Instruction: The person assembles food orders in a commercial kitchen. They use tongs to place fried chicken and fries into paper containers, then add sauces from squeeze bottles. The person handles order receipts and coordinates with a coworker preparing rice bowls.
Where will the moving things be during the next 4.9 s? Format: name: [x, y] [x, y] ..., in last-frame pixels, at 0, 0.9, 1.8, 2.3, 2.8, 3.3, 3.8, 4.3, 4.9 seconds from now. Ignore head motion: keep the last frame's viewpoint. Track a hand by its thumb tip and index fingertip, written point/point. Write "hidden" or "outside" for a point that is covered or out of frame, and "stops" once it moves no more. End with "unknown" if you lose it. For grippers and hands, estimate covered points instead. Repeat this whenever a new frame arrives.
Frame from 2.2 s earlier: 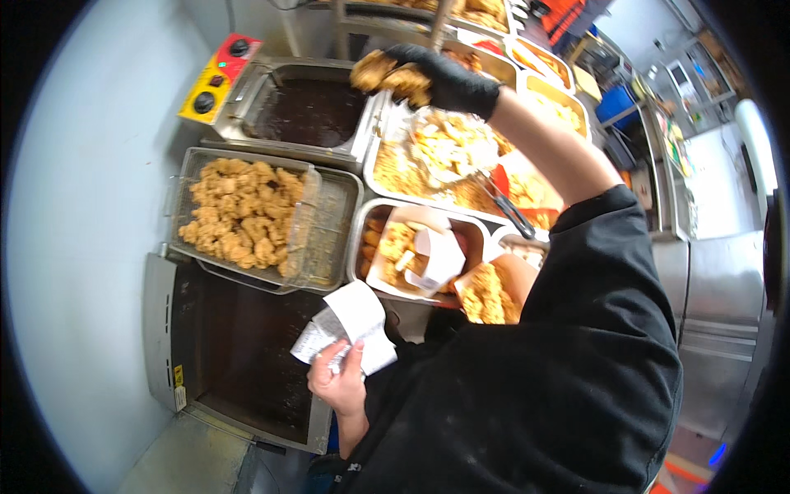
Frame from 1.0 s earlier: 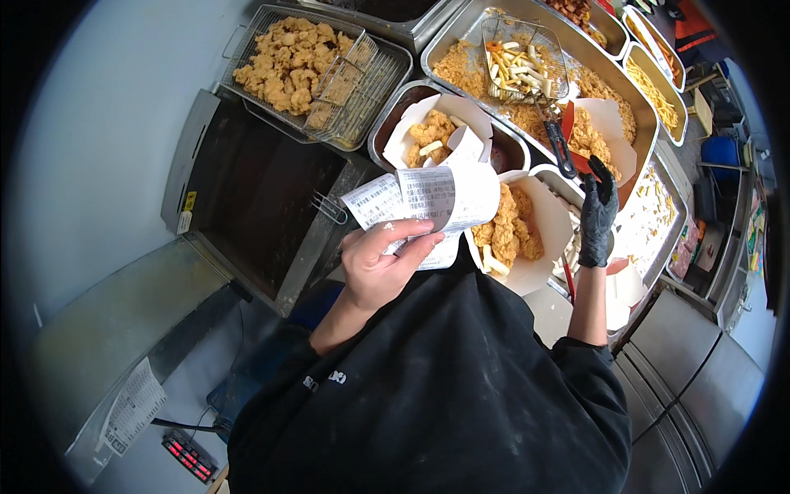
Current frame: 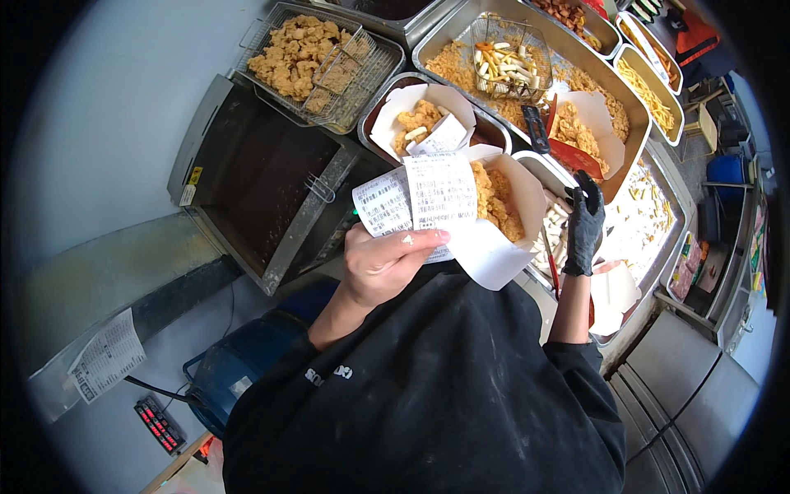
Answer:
bunch of paper order receipts: [401, 207] [432, 237] [332, 206] [367, 203] [370, 212] [360, 212] [362, 214] [376, 202] [385, 211]
single paper order receipt: [441, 189] [469, 219] [338, 185] [376, 186] [378, 195] [366, 195] [366, 199] [379, 190] [383, 196]
handful of golden nuggets: hidden hidden hidden hidden hidden hidden [476, 183] [524, 135] [560, 131]
left hand: [428, 237]/[442, 233] [460, 262]/[473, 263] [344, 214]/[342, 207] [381, 213]/[380, 208] [384, 218]/[382, 213] [374, 218]/[373, 213] [373, 220]/[372, 216] [383, 216]/[381, 212] [387, 221]/[385, 216]
right hand: [576, 190]/[581, 174] [591, 220]/[595, 207] [513, 141]/[511, 140] [472, 172]/[455, 167] [441, 167]/[432, 172] [439, 161]/[430, 166] [442, 161]/[433, 165] [521, 142]/[510, 118] [600, 138]/[596, 126]

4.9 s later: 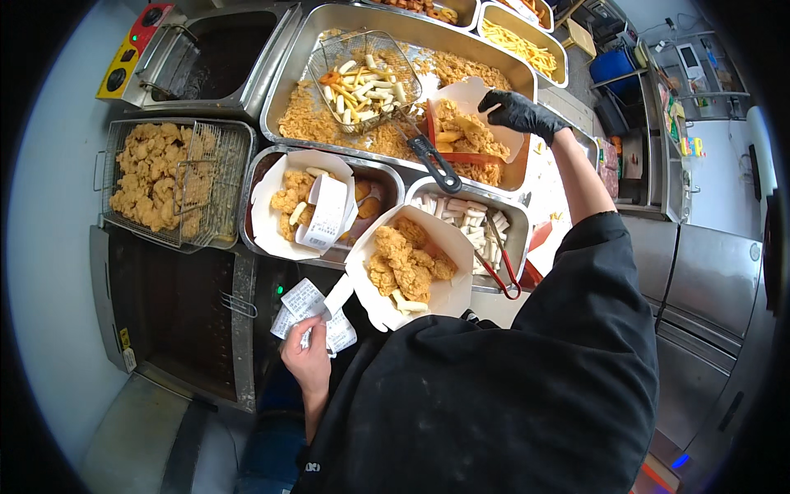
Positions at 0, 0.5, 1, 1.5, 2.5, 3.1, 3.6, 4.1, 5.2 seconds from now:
bunch of paper order receipts: [314, 314] [315, 321] [310, 326] [306, 324] [304, 324] [305, 312] [302, 320] [307, 313] [302, 297]
single paper order receipt: [304, 300] [307, 304] [301, 312] [295, 310] [293, 311] [292, 297] [286, 305] [295, 300] hidden
white rice cake sticks: hidden hidden [369, 94] [385, 62] hidden [467, 153] stops
left hand: [320, 322]/[316, 319] [325, 326]/[321, 323] [322, 335]/[317, 331] [316, 331]/[311, 328] [314, 333]/[307, 330] [309, 322]/[305, 319] [307, 329]/[303, 326] [314, 324]/[309, 320] [295, 298]/[290, 299]
right hand: [490, 121]/[481, 109] [388, 79]/[372, 65] [379, 96]/[365, 92] [385, 71]/[386, 64] [394, 85]/[384, 85] [455, 67]/[452, 60] [384, 55]/[376, 45] [368, 97]/[369, 92] [337, 113]/[336, 107]

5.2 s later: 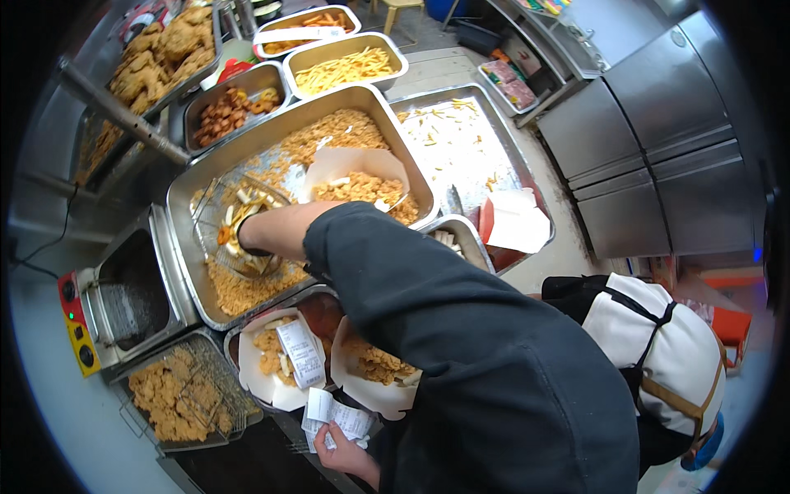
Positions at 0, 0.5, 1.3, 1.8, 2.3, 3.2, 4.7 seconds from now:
bunch of paper order receipts: [336, 420] [339, 431] [343, 444] [323, 444] [328, 489] [337, 475] [365, 438]
single paper order receipt: hidden hidden hidden hidden [321, 385] [355, 380] [353, 203]
white rice cake pieces: hidden [256, 178] [349, 174] hidden hidden hidden hidden
left hand: [331, 424]/[328, 427] [343, 439]/[338, 439] [347, 451]/[342, 451] [339, 447]/[333, 447] [346, 472]/[342, 477] [371, 463]/[372, 467] [356, 444]/[340, 442]
right hand: [257, 254]/[253, 248] [263, 184]/[270, 169] [354, 158]/[342, 154] [356, 210]/[353, 203] [356, 190]/[343, 181] [359, 383]/[302, 430] [392, 156]/[386, 149]

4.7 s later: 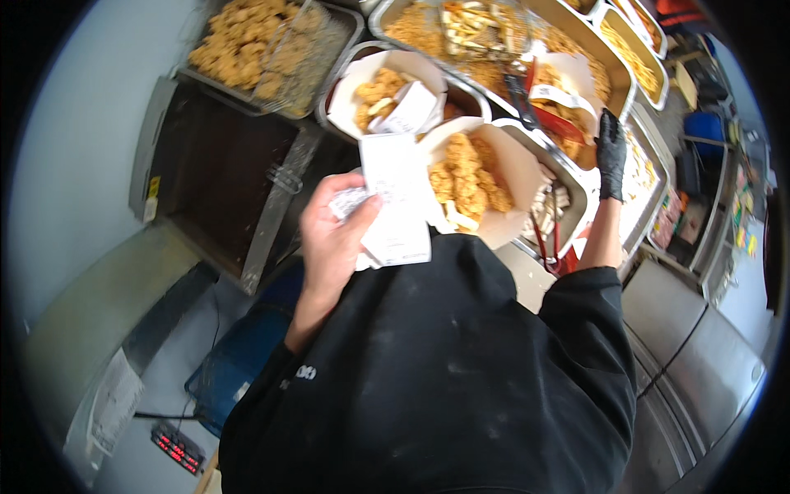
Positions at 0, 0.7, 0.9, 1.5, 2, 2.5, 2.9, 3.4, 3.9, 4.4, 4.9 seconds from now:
bunch of paper order receipts: [390, 204] [374, 184] [367, 183] [345, 188] [371, 191] [378, 198] [378, 193] [388, 197] [398, 201] [399, 206] [409, 212]
left hand: [378, 198]/[367, 181] [374, 195]/[361, 172] [373, 199]/[356, 167] [365, 217]/[285, 150] [381, 224]/[394, 208] [397, 241]/[405, 224] [396, 229]/[397, 223] [389, 219]/[383, 215] [385, 222]/[378, 217] [376, 228]/[367, 210] [402, 235]/[393, 222]
right hand: [603, 118]/[601, 111] [606, 166]/[598, 148] [605, 162]/[596, 143] [538, 149]/[482, 112] [556, 172]/[482, 131] [528, 186]/[467, 144] [506, 186]/[456, 146] [498, 203]/[452, 135] [487, 210]/[435, 154] [475, 236]/[429, 175] [528, 226]/[483, 169]

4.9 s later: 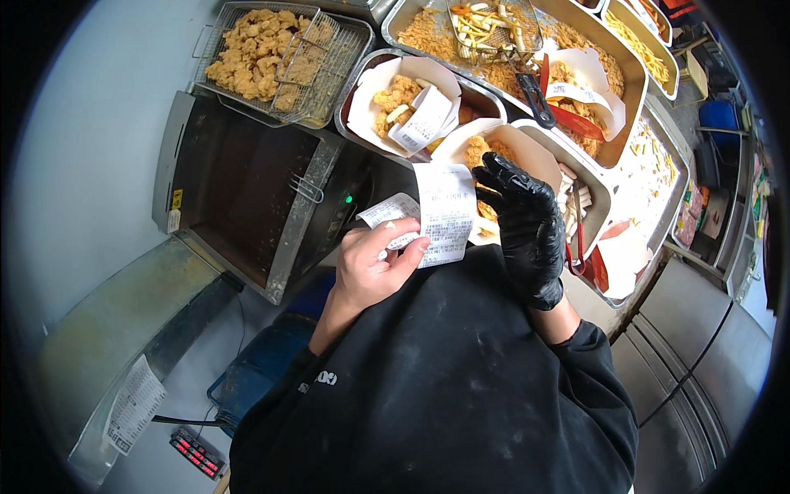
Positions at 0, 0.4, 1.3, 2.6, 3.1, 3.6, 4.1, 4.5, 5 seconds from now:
bunch of paper order receipts: [430, 216] [427, 219] [433, 219] [386, 227] [388, 222] [405, 216] [381, 185] [359, 187] [360, 184]
single paper order receipt: [578, 94] [578, 94] [578, 94] [611, 77] [625, 73] [589, 78] stops
left hand: [423, 240]/[414, 227] [421, 242]/[414, 231] [417, 240]/[404, 235] [383, 243]/[374, 246] [384, 240]/[374, 242] [402, 232]/[392, 234] [387, 202]/[374, 201] [366, 206]/[355, 205] [363, 199]/[354, 191]
right hand: [548, 225]/[501, 170] [536, 222]/[484, 170] [511, 211]/[463, 174] [614, 98]/[613, 81] [649, 110]/[629, 86] [624, 127]/[611, 117] [618, 149]/[607, 129] [479, 170]/[461, 147] [420, 161]/[397, 139]

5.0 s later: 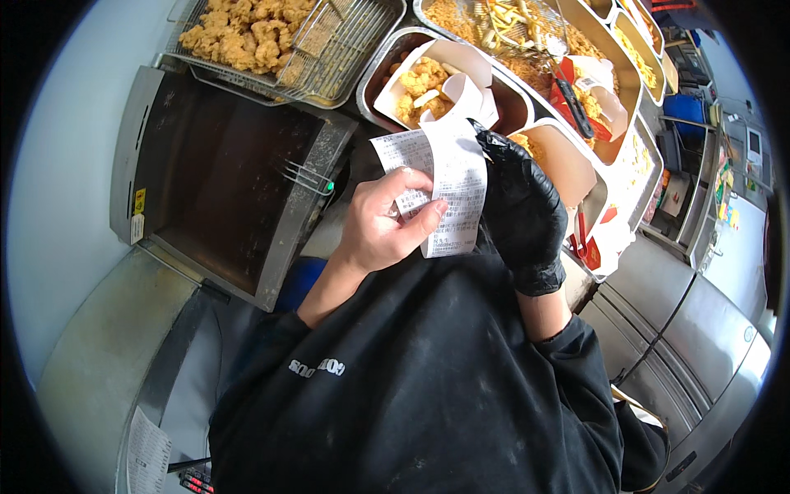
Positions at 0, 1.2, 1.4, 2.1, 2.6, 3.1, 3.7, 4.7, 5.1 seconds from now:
bunch of paper order receipts: [442, 185] [466, 202] [402, 180] [385, 169] [438, 236] [445, 242] [464, 247] [565, 291] [571, 289]
left hand: [444, 202]/[431, 191] [461, 204]/[460, 181] [400, 180]/[395, 164] [383, 164]/[375, 154] [434, 231]/[425, 223] [440, 231]/[434, 227] [463, 235]/[454, 235] [566, 288]/[561, 282] [570, 285]/[566, 281]
right hand: [522, 170]/[485, 139] [641, 219]/[642, 200] [646, 236]/[645, 220] [630, 253]/[629, 240] [665, 250]/[663, 240] [635, 282]/[633, 278] [632, 286]/[627, 283] [642, 239]/[638, 231] [662, 219]/[657, 212]

